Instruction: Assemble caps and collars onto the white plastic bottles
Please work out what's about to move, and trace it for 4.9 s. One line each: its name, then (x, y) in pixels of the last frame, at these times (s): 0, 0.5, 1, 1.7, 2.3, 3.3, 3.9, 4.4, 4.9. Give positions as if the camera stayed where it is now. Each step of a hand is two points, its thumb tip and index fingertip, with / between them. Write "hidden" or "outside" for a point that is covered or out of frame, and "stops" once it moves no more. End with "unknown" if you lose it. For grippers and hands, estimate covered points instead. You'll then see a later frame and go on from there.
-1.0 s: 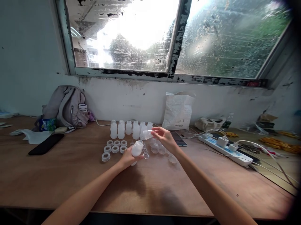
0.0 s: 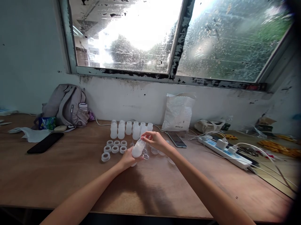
white baby bottle with collar and teat: (137, 150) (138, 150) (141, 153) (140, 154) (140, 157) (145, 159) stops
clear dome cap: (142, 142) (142, 143) (147, 147) (147, 148) (147, 149) (156, 158) (153, 161) stops
left hand: (143, 158)/(141, 150) (143, 158)/(141, 151) (143, 162)/(142, 153) (143, 162)/(140, 152) (145, 161)/(142, 155) (147, 168)/(146, 155) stops
right hand: (141, 138)/(142, 139) (142, 139)/(142, 140) (150, 142)/(147, 142) (151, 143)/(148, 144) (150, 148)/(147, 144) (154, 140)/(149, 154) (150, 143)/(148, 156) (147, 145)/(148, 156) (147, 147)/(149, 158)

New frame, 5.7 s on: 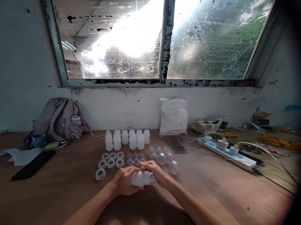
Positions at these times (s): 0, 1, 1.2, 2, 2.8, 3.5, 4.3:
white baby bottle with collar and teat: (139, 179) (137, 177) (137, 174) (131, 164) (124, 142) stops
clear dome cap: (150, 178) (147, 175) (147, 172) (138, 157) (124, 133) stops
white screw collar: (100, 174) (100, 174) (100, 174) (100, 174) (100, 174) (100, 174) (127, 169)
left hand: (142, 190)/(142, 172) (141, 186)/(140, 169) (140, 183)/(140, 168) (136, 169)/(131, 159) (115, 157)/(116, 157) (108, 153)/(106, 155) (131, 171)/(132, 163)
right hand: (141, 161)/(144, 173) (140, 156)/(142, 172) (140, 153)/(141, 169) (136, 147)/(138, 155) (125, 135)/(124, 130) (125, 135)/(124, 129) (144, 169)/(144, 167)

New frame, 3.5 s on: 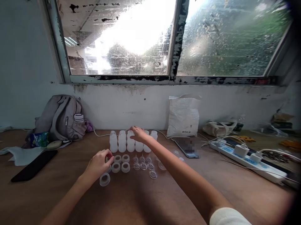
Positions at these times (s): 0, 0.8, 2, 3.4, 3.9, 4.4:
white screw collar: (105, 179) (137, 178) (150, 181) (148, 177) stops
left hand: (113, 157)/(112, 159) (140, 181)/(142, 171) (149, 174)/(149, 176) (147, 177)/(148, 175) (149, 175)/(149, 176) (149, 174)/(147, 175)
right hand: (132, 137)/(130, 130) (154, 177)/(154, 174) (155, 176)/(151, 176) (152, 177)/(150, 176) (151, 174)/(151, 178) (150, 174)/(148, 176)

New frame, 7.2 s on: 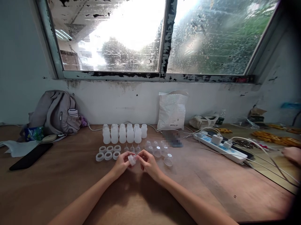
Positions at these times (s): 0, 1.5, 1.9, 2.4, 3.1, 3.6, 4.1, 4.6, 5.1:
white screw collar: (132, 161) (124, 151) (124, 151) (118, 145) (127, 150) (127, 151) (132, 153) stops
clear silicone teat: (135, 159) (124, 150) (123, 149) (117, 144) (126, 147) (127, 148) (133, 151) (135, 147) (135, 147)
white baby bottle body: (130, 134) (130, 136) (130, 133) (129, 158) (126, 161) (128, 163) (133, 164) (131, 169) (131, 171)
left hand: (135, 159)/(135, 156) (126, 150)/(126, 147) (125, 148)/(124, 146) (118, 144)/(119, 142) (126, 148)/(126, 145) (132, 155)/(130, 147) (139, 167)/(137, 152) (137, 172)/(137, 169) (135, 174)/(138, 170)
right hand: (138, 156)/(139, 158) (132, 133)/(130, 129) (135, 130)/(133, 129) (135, 152)/(131, 151) (133, 155)/(133, 148) (134, 156)/(130, 148) (132, 159)/(130, 147) (137, 152)/(132, 147) (137, 155)/(134, 150)

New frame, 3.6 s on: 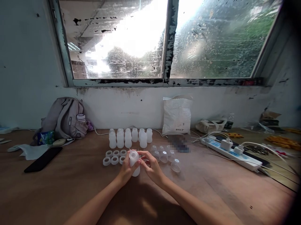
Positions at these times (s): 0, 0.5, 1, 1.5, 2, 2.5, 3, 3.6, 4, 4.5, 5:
white screw collar: (134, 155) (139, 157) (141, 156) (141, 157) (142, 159) (142, 158) (143, 158) (143, 158) (142, 155) (140, 157) (136, 153)
clear silicone teat: (134, 153) (139, 155) (142, 151) (142, 151) (144, 153) (144, 152) (144, 153) (144, 153) (143, 150) (141, 152) (137, 148)
white baby bottle body: (135, 167) (140, 168) (139, 173) (139, 175) (138, 179) (136, 178) (140, 176) (139, 176) (139, 170) (138, 174) (136, 166)
left hand: (139, 159)/(136, 152) (146, 172)/(143, 157) (144, 177)/(145, 174) (142, 179)/(145, 174) (138, 181)/(145, 177) (134, 176)/(143, 177) (142, 177)/(146, 173) (142, 179)/(145, 175) (145, 173)/(144, 167) (143, 175)/(144, 172) (139, 167)/(139, 161)
right hand: (141, 161)/(137, 152) (139, 164)/(137, 151) (144, 156)/(138, 152) (144, 159)/(140, 154) (148, 161)/(139, 155) (147, 161)/(138, 154) (146, 155)/(142, 151) (145, 159)/(139, 155) (147, 153)/(141, 153) (146, 157)/(139, 152) (145, 160)/(139, 153)

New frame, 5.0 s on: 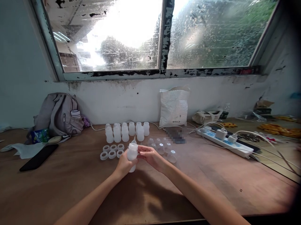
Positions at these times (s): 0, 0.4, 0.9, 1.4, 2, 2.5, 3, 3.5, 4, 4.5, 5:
white screw collar: (133, 147) (138, 152) (141, 156) (133, 148) (135, 149) (135, 149) (135, 147) (135, 149) (135, 150) (142, 152) (144, 160)
clear silicone teat: (134, 142) (140, 147) (142, 152) (135, 145) (136, 145) (135, 144) (135, 143) (135, 145) (135, 146) (145, 149) hidden
white baby bottle body: (132, 159) (136, 167) (140, 168) (132, 157) (134, 157) (135, 158) (135, 157) (135, 159) (135, 159) (136, 157) (136, 161)
clear dome cap: (172, 156) (172, 156) (172, 156) (172, 156) (164, 155) (132, 139) (131, 144) (131, 146) (131, 148) (144, 150) (146, 160)
left hand: (136, 160)/(135, 154) (141, 168)/(142, 162) (144, 172)/(145, 166) (138, 157)/(134, 149) (142, 161)/(137, 152) (142, 163)/(139, 151) (142, 163)/(139, 149) (142, 164)/(139, 149) (142, 164)/(138, 151) (142, 162)/(139, 154) (142, 168)/(141, 159)
right hand: (141, 153)/(135, 146) (141, 151)/(136, 151) (136, 153)/(137, 153) (128, 146)/(129, 140) (164, 155)/(162, 149) (135, 142)/(132, 134) (134, 147)/(130, 139) (133, 149)/(130, 143) (132, 151)/(131, 147) (146, 142)/(146, 146) (141, 148)/(140, 157)

